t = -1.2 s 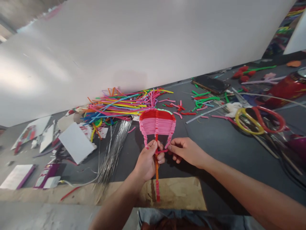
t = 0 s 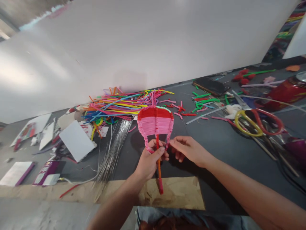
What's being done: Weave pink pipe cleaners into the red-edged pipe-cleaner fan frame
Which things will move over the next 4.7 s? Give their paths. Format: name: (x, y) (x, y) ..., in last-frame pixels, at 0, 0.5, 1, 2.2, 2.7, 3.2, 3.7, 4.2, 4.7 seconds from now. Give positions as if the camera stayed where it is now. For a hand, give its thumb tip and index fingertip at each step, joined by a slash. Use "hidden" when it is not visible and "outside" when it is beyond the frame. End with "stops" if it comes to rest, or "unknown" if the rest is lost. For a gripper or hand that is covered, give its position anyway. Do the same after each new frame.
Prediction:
pink and red pipe-cleaner fan frame: (156, 132) (159, 131) (155, 131) (158, 135) (162, 136) (159, 134) (157, 133) (159, 134) (164, 135)
left hand: (165, 148)/(161, 146) (168, 150)/(164, 149) (164, 148)/(161, 146) (164, 151)/(162, 149) (164, 155)/(162, 152) (163, 152)/(162, 151) (163, 150)/(162, 150) (166, 152)/(163, 151) (172, 153)/(168, 152)
right hand: (169, 142)/(172, 149) (167, 147)/(170, 148) (171, 143)/(169, 143) (172, 152)/(169, 149) (173, 159)/(170, 160) (170, 153)/(175, 154) (172, 150)/(175, 152) (170, 151)/(175, 152) (169, 148)/(171, 148)

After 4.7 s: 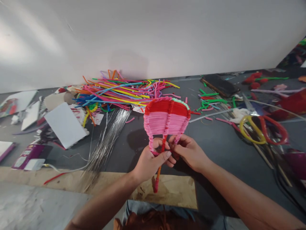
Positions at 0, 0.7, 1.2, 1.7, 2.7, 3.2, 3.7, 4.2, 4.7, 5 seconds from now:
pink and red pipe-cleaner fan frame: (166, 131) (164, 131) (161, 129) (168, 130) (160, 128) (160, 128) (162, 128) (161, 128) (159, 127) (158, 126)
left hand: (173, 152)/(168, 150) (170, 151)/(167, 149) (166, 151)/(164, 148) (172, 153)/(170, 149) (167, 147)/(167, 144) (166, 146)/(164, 142) (167, 149)/(165, 146) (166, 149)/(164, 147) (165, 147)/(161, 145) (165, 147)/(161, 145)
right hand: (170, 146)/(171, 146) (173, 151)/(176, 150) (172, 150)/(172, 149) (172, 148)/(174, 148) (171, 142)/(176, 145) (172, 146)/(170, 141) (176, 151)/(174, 149) (173, 146)/(178, 148) (173, 145)/(177, 149) (176, 146)/(176, 148)

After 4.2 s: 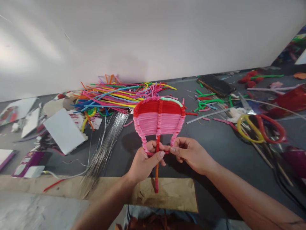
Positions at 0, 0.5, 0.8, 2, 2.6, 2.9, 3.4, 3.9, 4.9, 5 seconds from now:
pink and red pipe-cleaner fan frame: (159, 131) (156, 130) (155, 129) (163, 133) (162, 130) (162, 130) (168, 128) (169, 125) (166, 124) (166, 124)
left hand: (163, 152)/(162, 150) (163, 150)/(159, 148) (162, 150)/(159, 148) (170, 153)/(166, 150) (165, 146)/(165, 150) (165, 147)/(165, 149) (164, 146)/(165, 146) (167, 145)/(164, 148) stops
right hand: (170, 149)/(176, 151) (170, 147)/(175, 151) (173, 149)/(174, 151) (179, 151)/(172, 149) (171, 149)/(176, 153) (177, 139)/(178, 145) (180, 138)/(179, 142) (180, 140)/(180, 139) (181, 143)/(175, 144) (181, 143)/(175, 144)

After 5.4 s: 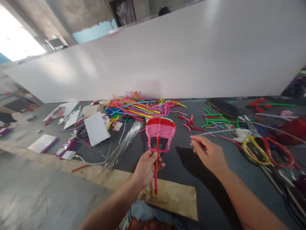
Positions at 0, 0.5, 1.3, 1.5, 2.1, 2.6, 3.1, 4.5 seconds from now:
pink and red pipe-cleaner fan frame: (159, 136) (155, 146) (162, 139) (166, 137) (158, 140) (163, 150) stops
left hand: (159, 152)/(158, 155) (148, 169)/(148, 167) (156, 163)/(156, 170) (162, 160)/(162, 166) (154, 163)/(153, 169) (154, 188)/(160, 175) (154, 164)/(157, 162) (149, 116)/(150, 113)
right hand: (193, 143)/(190, 138) (192, 143)/(189, 141) (191, 141)/(186, 140) (182, 151)/(178, 148) (190, 143)/(187, 141) (193, 145)/(190, 142) (164, 177)/(162, 172) (189, 141)/(185, 139)

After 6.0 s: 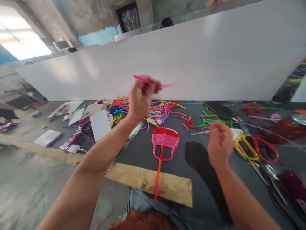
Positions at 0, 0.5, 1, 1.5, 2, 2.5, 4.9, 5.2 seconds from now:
pink and red pipe-cleaner fan frame: (163, 145) (163, 145) (163, 145) (165, 145) (173, 146) (172, 148) hidden (174, 149)
hot pink pipe cleaner: (152, 82) (195, 134) (198, 133) (209, 139) (198, 138) (194, 137) (172, 103) (172, 103)
left hand: (155, 84)/(156, 85) (173, 133)/(173, 124) (158, 136)/(152, 134) (157, 131)/(155, 133) (165, 141)/(165, 139) (164, 144)/(163, 138) unknown
right hand: (213, 130)/(211, 123) (199, 137)/(192, 131) (193, 135)/(187, 131) (187, 139)/(187, 136) (184, 141)/(189, 147) (183, 143)/(185, 146) (149, 109)/(148, 109) (148, 112)/(149, 113)

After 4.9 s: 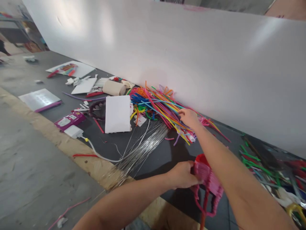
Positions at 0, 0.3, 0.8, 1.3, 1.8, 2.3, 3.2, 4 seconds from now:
pink and red pipe-cleaner fan frame: hidden (208, 184) (208, 183) (208, 183) (210, 183) (222, 177) (211, 187) (208, 185)
light pink pipe cleaner: hidden (179, 115) (202, 117) (275, 160) (248, 191) (247, 184) (285, 222) (249, 216)
right hand: (180, 115)/(177, 113) (178, 117)/(178, 120) (208, 119)/(205, 122) (288, 173)/(281, 173) (244, 196)/(241, 182) (250, 186)/(240, 181) (280, 220)/(264, 215) (239, 207)/(231, 209)

